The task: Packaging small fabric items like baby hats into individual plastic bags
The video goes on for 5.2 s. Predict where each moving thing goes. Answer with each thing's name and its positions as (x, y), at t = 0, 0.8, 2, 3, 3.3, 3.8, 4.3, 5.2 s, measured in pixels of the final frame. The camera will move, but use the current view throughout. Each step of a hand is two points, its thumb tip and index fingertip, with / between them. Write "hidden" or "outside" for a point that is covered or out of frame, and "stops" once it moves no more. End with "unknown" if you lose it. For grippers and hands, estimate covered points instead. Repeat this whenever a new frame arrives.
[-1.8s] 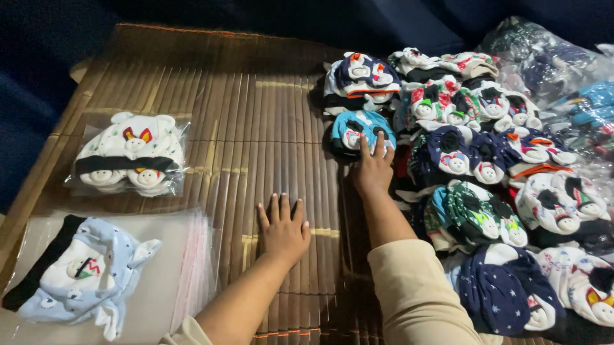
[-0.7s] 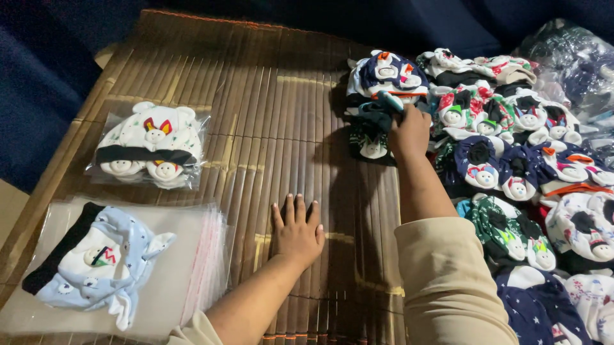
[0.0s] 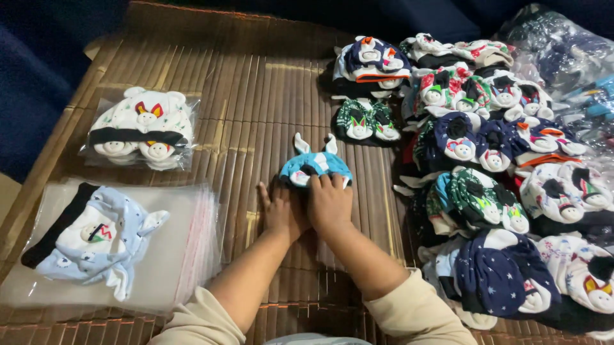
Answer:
teal and white baby hat with ears: (316, 167) (325, 212) (327, 222) (327, 222) (330, 218) stops
teal baby bootie: (335, 176) (343, 228) (374, 221) (380, 217) (374, 235) (330, 256) (336, 255) (348, 253)
teal baby bootie: (301, 174) (314, 243) (270, 217) stops
left hand: (299, 201)/(299, 177) (321, 262)/(325, 223) (256, 228)/(258, 208) (320, 245)/(326, 225) (323, 238)/(328, 223) (319, 235)/(323, 220) (326, 242)/(333, 225) (322, 240)/(329, 233)
right hand: (314, 189)/(315, 180) (345, 254)/(331, 229) (373, 246)/(372, 216) (388, 236)/(388, 215) (381, 248)/(380, 224) (331, 283)/(323, 259) (337, 261)/(338, 240) (360, 248)/(358, 240)

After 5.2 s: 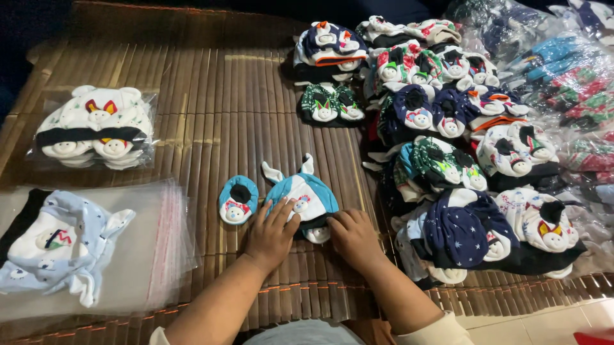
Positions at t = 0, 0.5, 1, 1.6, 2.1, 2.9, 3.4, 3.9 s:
teal baby bootie: (238, 200) (238, 200) (235, 201) (284, 180) (319, 205) (282, 231) (284, 232) (287, 233)
left hand: (292, 223)/(297, 215) (287, 225)/(292, 213) (305, 215)/(285, 202) (290, 226)/(294, 207) (286, 212)/(287, 207) (280, 213)/(283, 206) (280, 216)/(285, 212) (272, 225)/(277, 218)
right hand: (329, 226)/(326, 219) (325, 231)/(324, 223) (236, 233)/(234, 202) (298, 187)/(294, 169) (318, 223)/(317, 205) (284, 249)/(284, 223) (280, 246)/(284, 228) (302, 241)/(300, 229)

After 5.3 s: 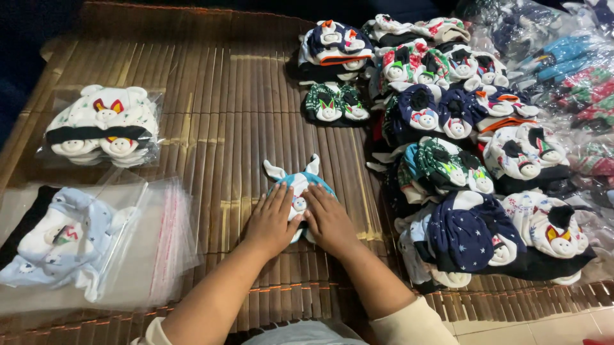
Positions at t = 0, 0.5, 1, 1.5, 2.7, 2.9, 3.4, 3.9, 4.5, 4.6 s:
teal and white baby hat with ears: (300, 198) (300, 198) (300, 198) (300, 198) (300, 198) (300, 198) (293, 208) (299, 211) (344, 212) (342, 212)
teal baby bootie: (311, 235) (311, 235) (311, 235) (311, 235) (311, 235) (311, 235) (312, 243) (316, 247) (373, 237) (372, 237)
teal baby bootie: (295, 235) (295, 235) (295, 235) (295, 235) (295, 235) (291, 237) (284, 243) (285, 247) (346, 247) (345, 247)
clear plastic bag: hidden hidden hidden (98, 246) (160, 240) (204, 241) (239, 237) (232, 231) (251, 229) (253, 228)
left hand: (299, 216)/(293, 189) (279, 218)/(272, 187) (92, 260)/(15, 260) (115, 275)/(57, 250) (148, 258)/(137, 234) (162, 250)/(142, 229) (236, 237)/(216, 214) (232, 238)/(227, 208) (254, 236)/(260, 210) (257, 232)/(261, 209)
right hand: (306, 213)/(304, 191) (308, 217)/(305, 194) (311, 210)/(312, 194) (221, 244)/(217, 224) (217, 227)/(218, 223) (251, 221)/(251, 217) (310, 205)/(324, 203) (315, 219)/(336, 211) (355, 208)/(375, 198) (351, 209)/(373, 200)

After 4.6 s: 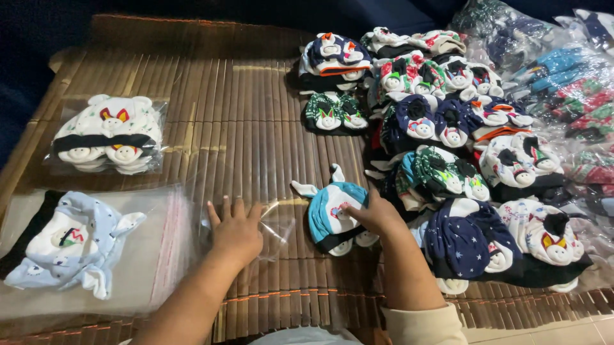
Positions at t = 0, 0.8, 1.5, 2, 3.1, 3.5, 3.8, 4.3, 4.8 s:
teal and white baby hat with ears: (338, 213) (326, 201) (322, 201) (326, 203) (314, 245) (318, 235) (321, 226) (314, 224) (312, 231)
clear plastic bag: (249, 228) (245, 228) (245, 228) (239, 223) (247, 200) (244, 199) stops
left hand: (254, 232)/(258, 210) (307, 235)/(314, 228) (318, 230)/(319, 228) (270, 257)/(261, 239) (268, 234)/(272, 208) (277, 244)/(282, 208) (275, 248)/(279, 210) (277, 238)/(278, 215) (268, 238)/(272, 215)
right hand: (346, 210)/(368, 202) (338, 200)/(338, 189) (326, 228)/(316, 211) (334, 229)/(325, 210) (346, 268)/(325, 242) (346, 255)/(333, 229) (341, 245)/(338, 219) (329, 243)/(332, 221) (327, 248)/(330, 226)

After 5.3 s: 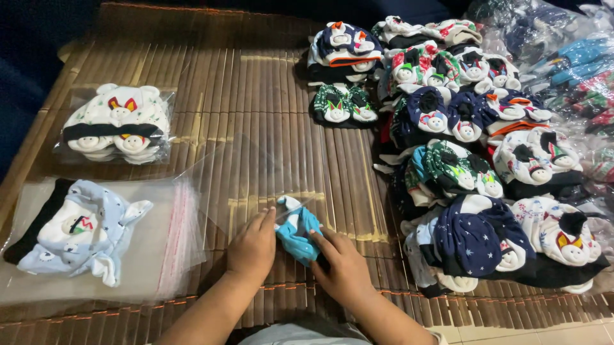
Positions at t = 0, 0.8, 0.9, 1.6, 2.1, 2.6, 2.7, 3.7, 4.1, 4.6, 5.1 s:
teal and white baby hat with ears: (300, 236) (308, 217) (306, 215) (306, 208) (310, 210) (294, 185) (293, 183) (292, 184) (294, 183) (293, 180) (297, 187)
clear plastic bag: (261, 192) (292, 189) (295, 196) (297, 199) (298, 197) (292, 196) (292, 196) (297, 200) (297, 198) (299, 201) (299, 214)
left hand: (272, 228)/(271, 210) (307, 239)/(314, 219) (313, 241)/(320, 222) (320, 242)/(321, 213) (328, 256)/(340, 234) (328, 253)/(342, 232) (328, 253)/(340, 231) (315, 255)/(327, 234) (314, 262)/(326, 233) (260, 210)/(244, 190) (255, 209)/(248, 187)
right hand: (315, 263)/(314, 232) (320, 252)/(328, 226) (320, 249)/(328, 225) (317, 250)/(330, 218) (319, 258)/(314, 233) (293, 222)/(286, 197) (290, 220)/(284, 194) (305, 241)/(300, 217) (315, 254)/(301, 223) (347, 200)/(349, 200) (344, 218)/(348, 221)

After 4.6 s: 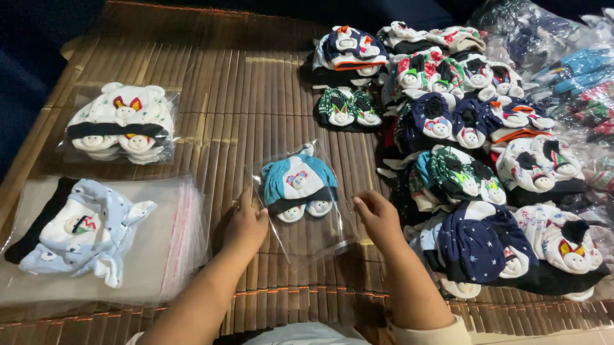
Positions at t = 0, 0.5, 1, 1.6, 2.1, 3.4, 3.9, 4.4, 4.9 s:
teal baby bootie: (319, 207) (318, 219) (313, 227) (313, 227) (313, 227) (314, 227) (313, 227) (317, 216) (322, 206)
teal baby bootie: (291, 213) (286, 219) (288, 222) (291, 226) (291, 226) (283, 225) (282, 223) (284, 213) (287, 204)
clear plastic bag: (304, 203) (303, 216) (302, 222) (302, 222) (302, 222) (302, 223) (302, 223) (303, 215) (305, 206)
left hand: (264, 211)/(248, 190) (259, 210)/(252, 188) (299, 195)/(302, 164) (299, 203)/(294, 168) (301, 199)/(293, 165) (258, 239)/(256, 238) (257, 235)/(257, 234) (256, 221)/(256, 220) (259, 216)/(260, 212)
right hand: (352, 203)/(353, 204) (348, 221)/(352, 224) (306, 191)/(307, 167) (301, 199)/(304, 172) (304, 199)/(308, 171) (347, 235)/(348, 235) (347, 235)/(348, 234) (351, 225)/(352, 225) (352, 222)/(353, 219)

